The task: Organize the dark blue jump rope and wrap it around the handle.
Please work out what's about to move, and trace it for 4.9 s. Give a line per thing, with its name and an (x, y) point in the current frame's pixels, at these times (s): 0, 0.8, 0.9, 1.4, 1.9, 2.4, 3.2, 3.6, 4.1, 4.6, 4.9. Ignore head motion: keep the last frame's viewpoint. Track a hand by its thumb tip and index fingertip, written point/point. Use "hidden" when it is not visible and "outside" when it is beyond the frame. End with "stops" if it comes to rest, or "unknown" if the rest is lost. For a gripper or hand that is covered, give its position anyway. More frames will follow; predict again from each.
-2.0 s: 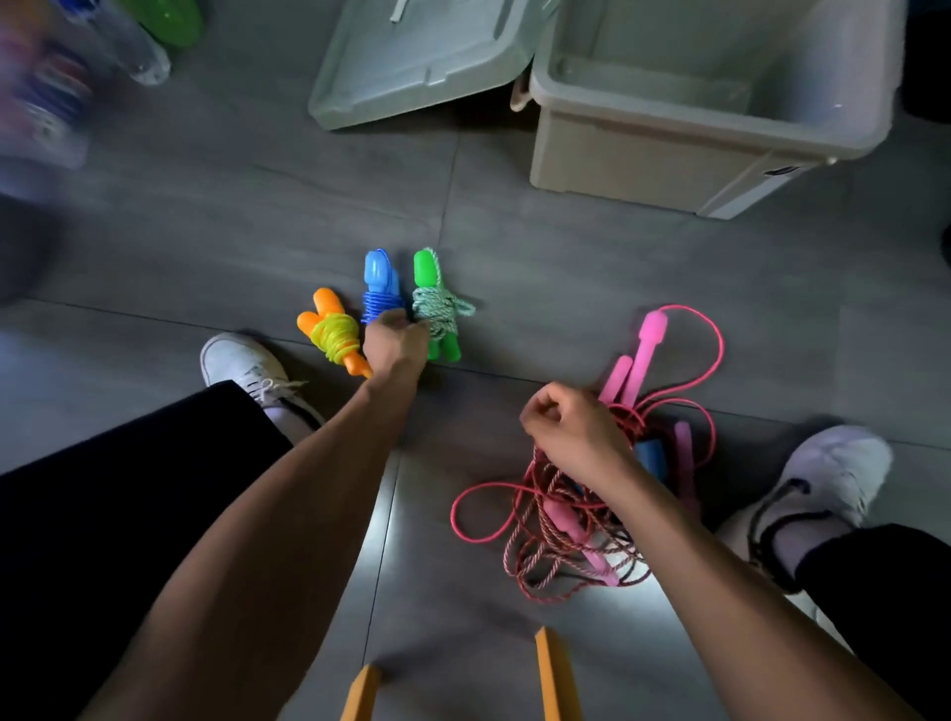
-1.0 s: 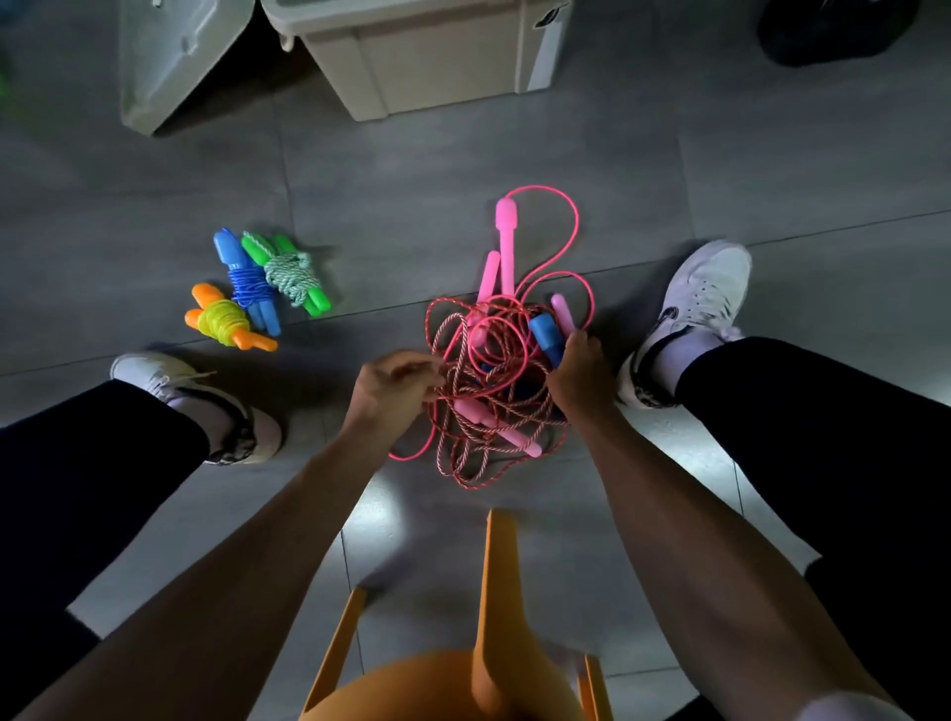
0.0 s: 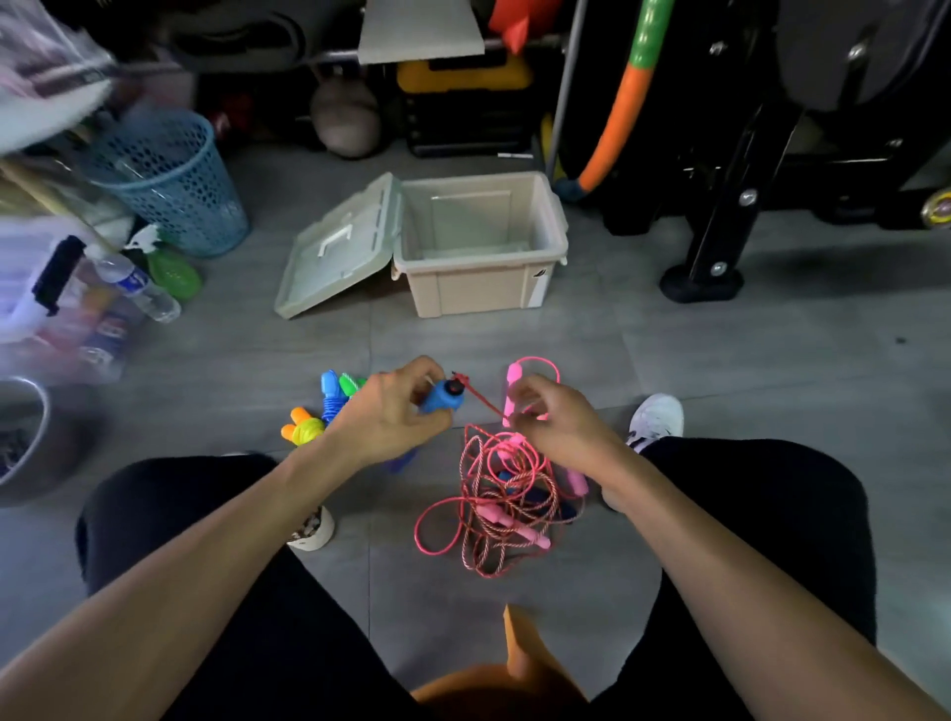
dark blue jump rope with red cord: (437, 401) (402, 336) (415, 348) (353, 351) (443, 374) (368, 358) (365, 364) (425, 354) (450, 370) (445, 365) (362, 367)
left hand: (445, 412)/(439, 394) (401, 363)/(426, 345) (431, 378)/(447, 373) (367, 371)/(373, 375) (456, 407)/(478, 393) (393, 380)/(396, 388) (387, 387)/(388, 390) (437, 378)/(442, 379) (474, 397)/(471, 399) (471, 398)/(466, 397) (377, 396)/(379, 391)
right hand: (512, 416)/(503, 397) (458, 375)/(474, 398) (455, 375)/(473, 399) (505, 382)/(518, 403) (480, 374)/(478, 390) (517, 368)/(527, 391) (521, 362)/(532, 381) (488, 379)/(504, 399) (479, 382)/(487, 397) (471, 377)/(483, 393) (505, 381)/(514, 399)

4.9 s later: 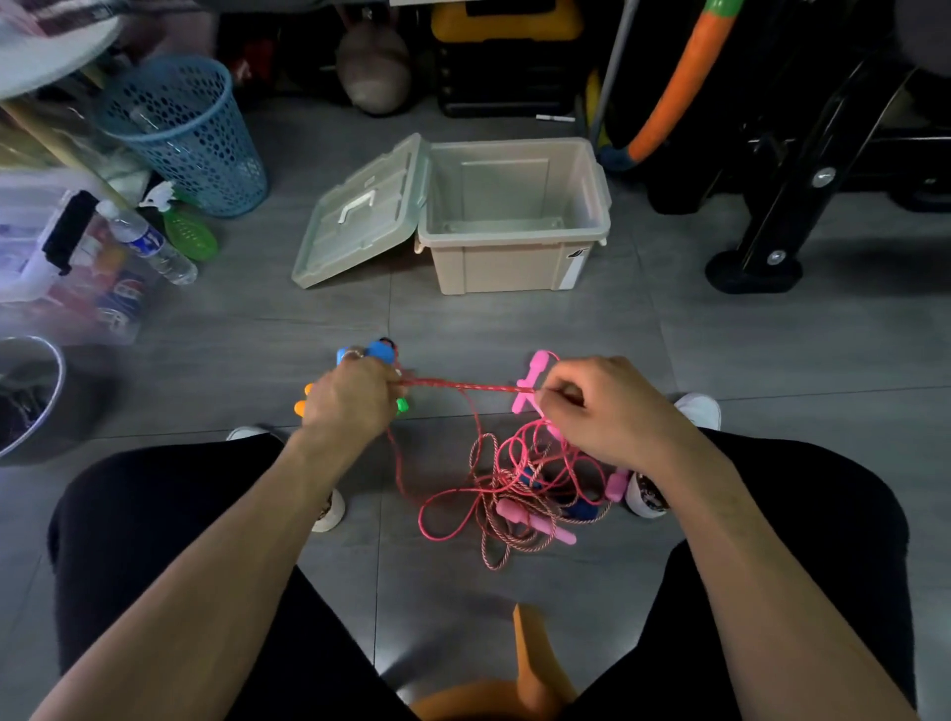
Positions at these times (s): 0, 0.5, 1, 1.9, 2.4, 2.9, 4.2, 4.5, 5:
dark blue jump rope with red cord: (379, 358) (404, 365) (476, 372) (460, 351) (425, 372) (387, 314) (451, 335) (382, 304) (448, 332)
left hand: (394, 391)/(397, 384) (421, 394)/(417, 396) (501, 416)/(507, 400) (484, 386)/(489, 386) (455, 401)/(454, 391) (429, 325)/(439, 331) (478, 366)/(485, 367) (419, 310)/(434, 315) (478, 368)/(486, 365)
right hand: (539, 390)/(547, 411) (525, 406)/(544, 428) (509, 398)/(520, 417) (494, 376)/(513, 407) (533, 353)/(528, 382) (537, 393)/(544, 431) (512, 372)/(513, 396) (537, 397)/(529, 424) (504, 376)/(503, 400)

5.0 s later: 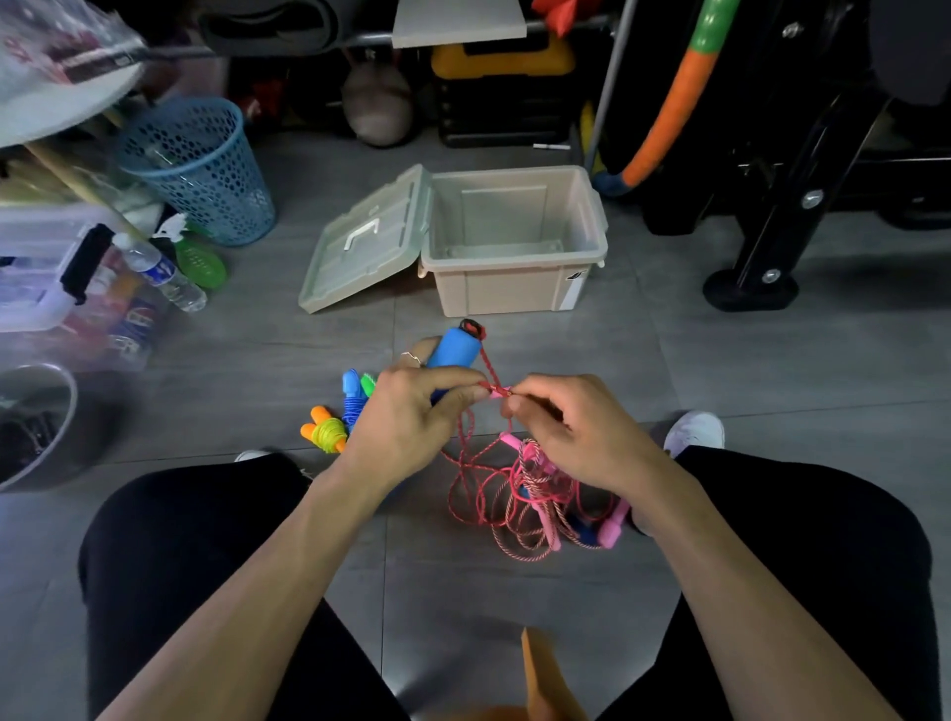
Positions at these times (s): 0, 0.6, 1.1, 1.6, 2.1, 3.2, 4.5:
dark blue jump rope with red cord: (453, 355) (447, 378) (378, 335) (471, 391) (421, 389) (446, 378) (437, 391)
tangled pink jump ropes: (541, 483) (541, 483) (544, 474) (530, 491) (535, 475) (524, 467) (523, 500)
left hand: (482, 389)/(490, 387) (488, 430)/(489, 390) (411, 336)/(423, 346) (505, 430)/(507, 415) (457, 404)/(464, 417) (478, 385)/(484, 409) (465, 405)/(474, 419)
right hand: (508, 397)/(507, 420) (522, 407)/(535, 432) (550, 420)/(553, 445) (519, 417)/(524, 435) (534, 417)/(551, 436) (550, 421)/(560, 437) (497, 463)/(502, 452)

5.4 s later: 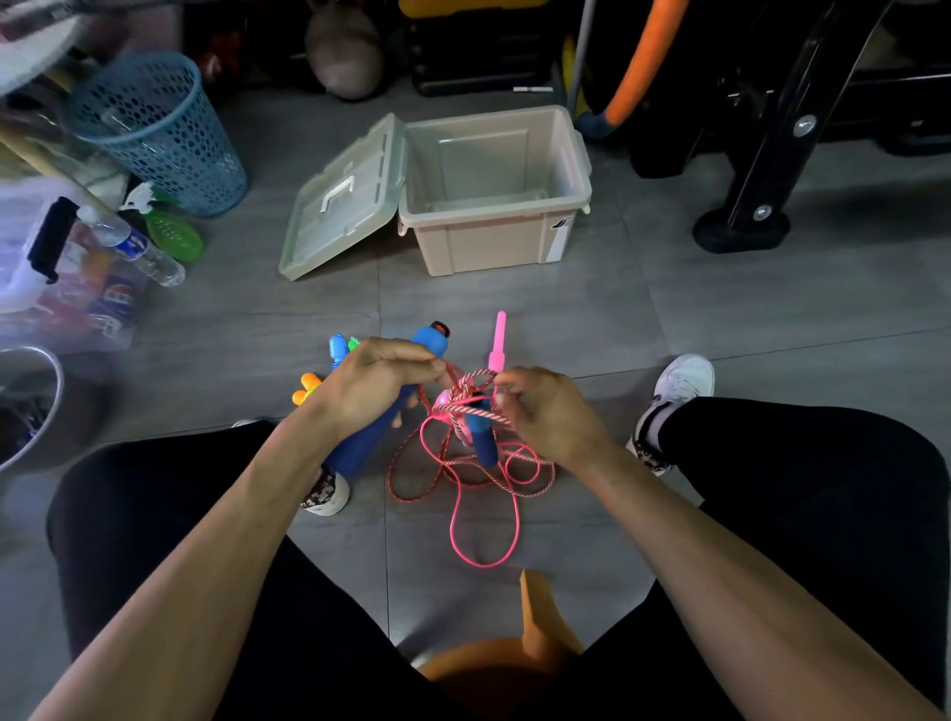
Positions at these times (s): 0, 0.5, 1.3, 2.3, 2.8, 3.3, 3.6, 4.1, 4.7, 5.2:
dark blue jump rope with red cord: (413, 364) (402, 360) (413, 365) (419, 355) (413, 361) (446, 372) (429, 354) (439, 391) (421, 381) (482, 403)
tangled pink jump ropes: (475, 431) (472, 432) (493, 424) (504, 431) (507, 434) (498, 449) (491, 444) (488, 445) (493, 437) (478, 466)
left hand: (439, 366)/(449, 380) (430, 356)/(440, 374) (440, 365)/(452, 383) (442, 365)/(447, 383) (432, 366)/(443, 386) (483, 365)/(471, 407) (452, 352)/(455, 390) (451, 333)/(478, 356) (423, 320)/(436, 339) (430, 370)/(442, 356)
right hand: (501, 395)/(497, 388) (489, 395)/(484, 390) (514, 363)/(527, 385) (526, 355)/(542, 371) (521, 364)/(530, 382) (491, 380)/(515, 393) (495, 372)/(517, 390) (511, 371)/(509, 381) (521, 373)/(527, 377) (497, 377)/(504, 373)

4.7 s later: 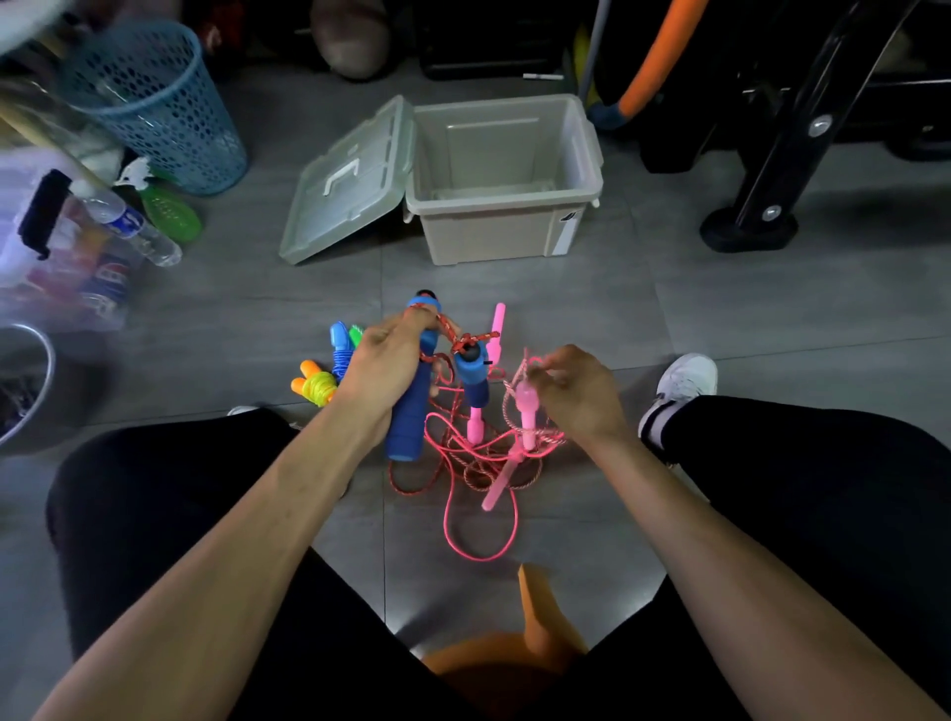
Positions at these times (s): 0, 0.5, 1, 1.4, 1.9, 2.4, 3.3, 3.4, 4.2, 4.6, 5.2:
dark blue jump rope with red cord: (434, 375) (493, 399) (475, 380) (480, 378) (478, 397) (479, 385) (395, 341) (390, 341) (443, 349) (499, 425) (515, 457)
tangled pink jump ropes: (505, 434) (495, 472) stops
left hand: (437, 312)/(450, 332) (441, 363)/(453, 350) (466, 379)/(470, 367) (503, 414)/(486, 364) (489, 436)/(488, 377) (454, 425)/(446, 371) (422, 361)/(419, 364) (424, 354)/(420, 359) (459, 343)/(420, 390) (500, 480)/(464, 431) (481, 463)/(496, 409)
right hand: (531, 369)/(537, 373) (510, 372)/(516, 369) (520, 365)/(521, 369) (523, 348)/(523, 363) (509, 326)/(546, 362) (519, 310)/(527, 350) (504, 377)/(498, 394) (493, 407)/(485, 417) (509, 397)/(526, 418) (518, 414)/(540, 422) (544, 348)/(562, 351)

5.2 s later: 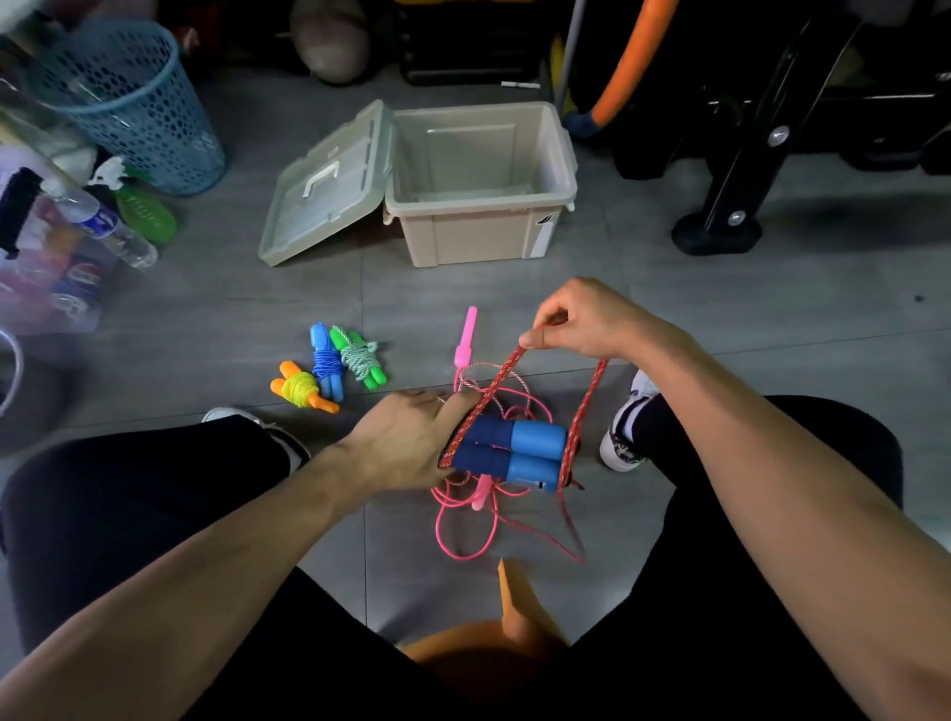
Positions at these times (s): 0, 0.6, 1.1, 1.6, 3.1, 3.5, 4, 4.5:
dark blue jump rope with red cord: (490, 447) (452, 377) (383, 333) (468, 447) (433, 391) (483, 419) (426, 327) (471, 403)
left hand: (458, 454)/(472, 402) (431, 405)/(436, 355) (376, 375)/(349, 350) (427, 458)/(446, 418) (456, 428)/(406, 405) (461, 440)/(470, 383) (451, 354)/(435, 342) (440, 421)/(448, 365)
right hand: (518, 343)/(535, 346) (517, 343)/(536, 366) (460, 392)/(488, 410) (503, 350)/(513, 352) (454, 416)/(473, 437) (495, 368)/(511, 371) (532, 339)/(537, 359) (477, 365)/(496, 379)

